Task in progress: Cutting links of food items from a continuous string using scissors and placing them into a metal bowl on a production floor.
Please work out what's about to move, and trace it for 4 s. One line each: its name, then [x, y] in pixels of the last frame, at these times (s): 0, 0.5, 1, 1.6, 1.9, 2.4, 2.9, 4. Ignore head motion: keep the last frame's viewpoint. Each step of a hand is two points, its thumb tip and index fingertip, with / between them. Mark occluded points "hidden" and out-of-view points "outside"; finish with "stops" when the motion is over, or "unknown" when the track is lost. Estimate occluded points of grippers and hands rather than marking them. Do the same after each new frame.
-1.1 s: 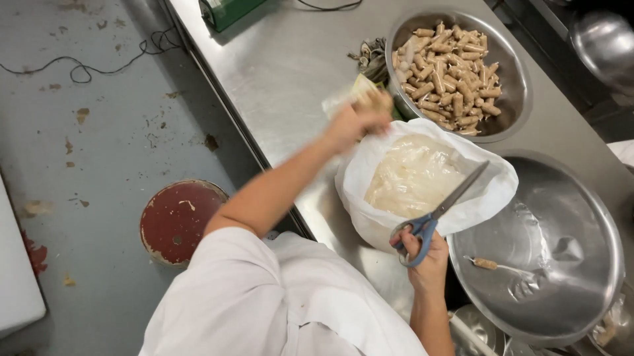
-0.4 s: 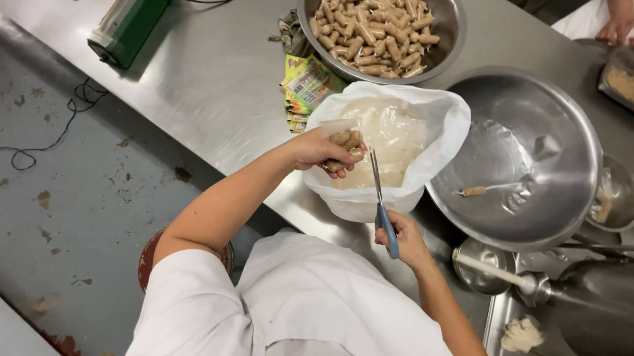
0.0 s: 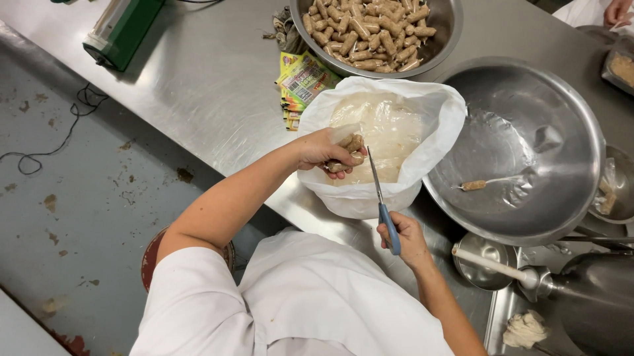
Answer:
blue-handled scissors: [382, 204] [382, 205] [383, 202] [371, 190] [372, 192] [413, 201] [435, 256] [524, 122]
tub lined with a white plastic bag: [381, 144] [381, 144] [381, 144] [381, 144] [381, 144] [381, 144] [381, 144] [356, 151]
left hand: [359, 165]/[363, 154] [344, 174]/[353, 161] [341, 162]/[348, 155] [350, 170]/[355, 157] [344, 168]/[350, 155] [388, 26]/outside [367, 245]/[389, 235] [316, 137]/[309, 128]
right hand: [374, 223]/[383, 237] [375, 231]/[395, 233] [377, 228]/[398, 235] [362, 216]/[376, 222] [364, 215]/[377, 226] [399, 221]/[397, 233] [415, 257]/[406, 262] [514, 119]/[505, 125]

